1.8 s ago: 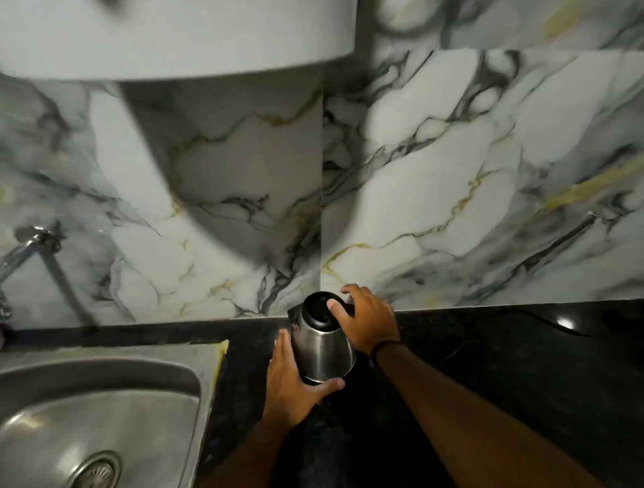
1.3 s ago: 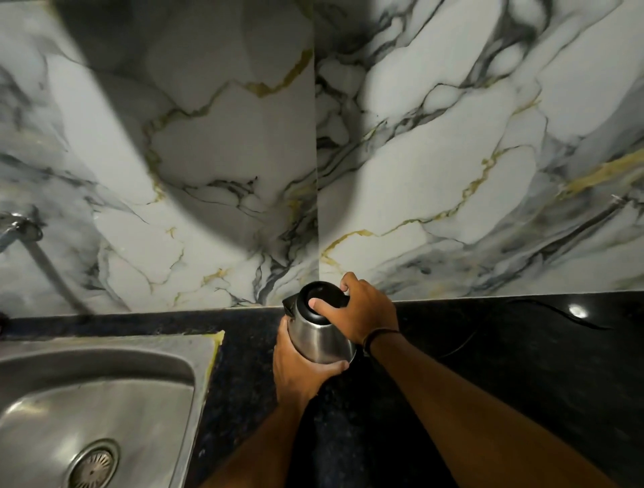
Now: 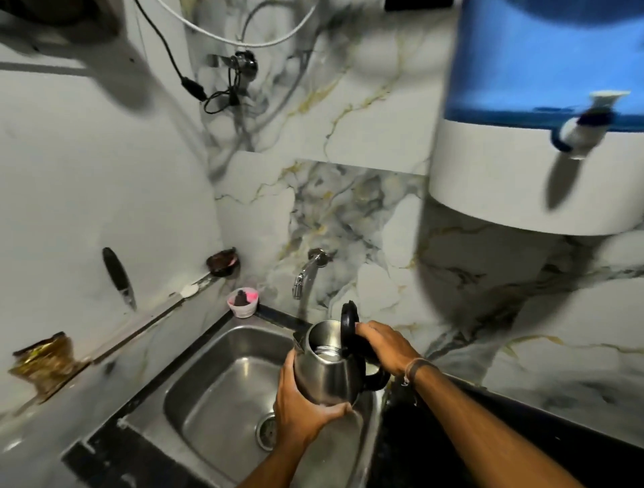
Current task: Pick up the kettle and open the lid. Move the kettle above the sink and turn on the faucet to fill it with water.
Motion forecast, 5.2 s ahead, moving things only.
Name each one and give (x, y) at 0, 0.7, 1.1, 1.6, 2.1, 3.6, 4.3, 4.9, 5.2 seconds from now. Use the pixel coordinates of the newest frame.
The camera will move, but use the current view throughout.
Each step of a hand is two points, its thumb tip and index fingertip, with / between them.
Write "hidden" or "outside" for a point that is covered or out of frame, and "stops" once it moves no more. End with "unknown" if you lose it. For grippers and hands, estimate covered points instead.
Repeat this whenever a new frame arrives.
steel electric kettle with black lid and handle: (330, 367) (282, 351) (285, 345) (283, 331) (282, 333) stops
left hand: (354, 409)/(295, 345) (277, 370)/(265, 333) (290, 296)/(294, 284) (299, 298)/(302, 282) (307, 296)/(295, 290) (298, 296)/(300, 293) stops
right hand: (354, 323)/(359, 344) (309, 324)/(301, 332) (313, 323)/(309, 332) (310, 309)/(306, 319) (308, 312)/(307, 325) stops

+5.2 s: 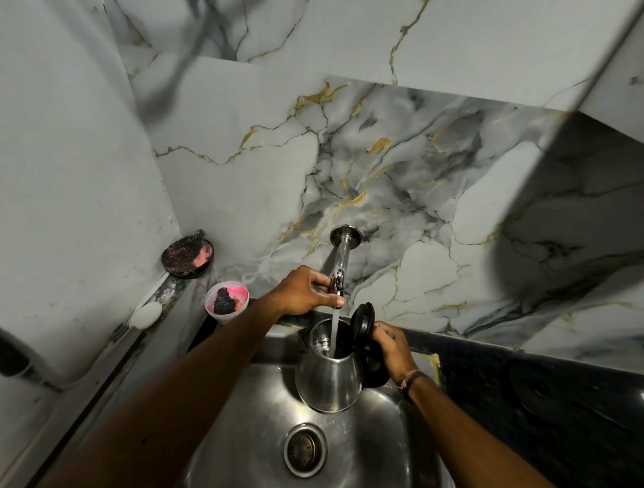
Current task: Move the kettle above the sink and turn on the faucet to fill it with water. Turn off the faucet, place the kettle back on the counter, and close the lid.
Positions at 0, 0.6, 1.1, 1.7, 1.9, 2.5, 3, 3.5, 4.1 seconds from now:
steel electric kettle with black lid and handle: (332, 366) (332, 367) (334, 369) (334, 368) (335, 367) (335, 368) (336, 365) (338, 369) (388, 380)
left hand: (342, 305)/(339, 295) (342, 306)/(341, 296) (342, 305)/(339, 294) (341, 306)/(338, 295) (341, 306)/(338, 296) (344, 307)/(339, 297) (355, 296)/(327, 293) (335, 413)/(312, 345) (392, 416)/(358, 357)
right hand: (366, 329)/(363, 343) (367, 329)/(362, 345) (367, 331)/(363, 345) (368, 332)/(366, 345) (368, 331)/(366, 345) (367, 331)/(364, 345) (368, 329)/(368, 343) (371, 332)/(370, 348) (422, 335)/(425, 350)

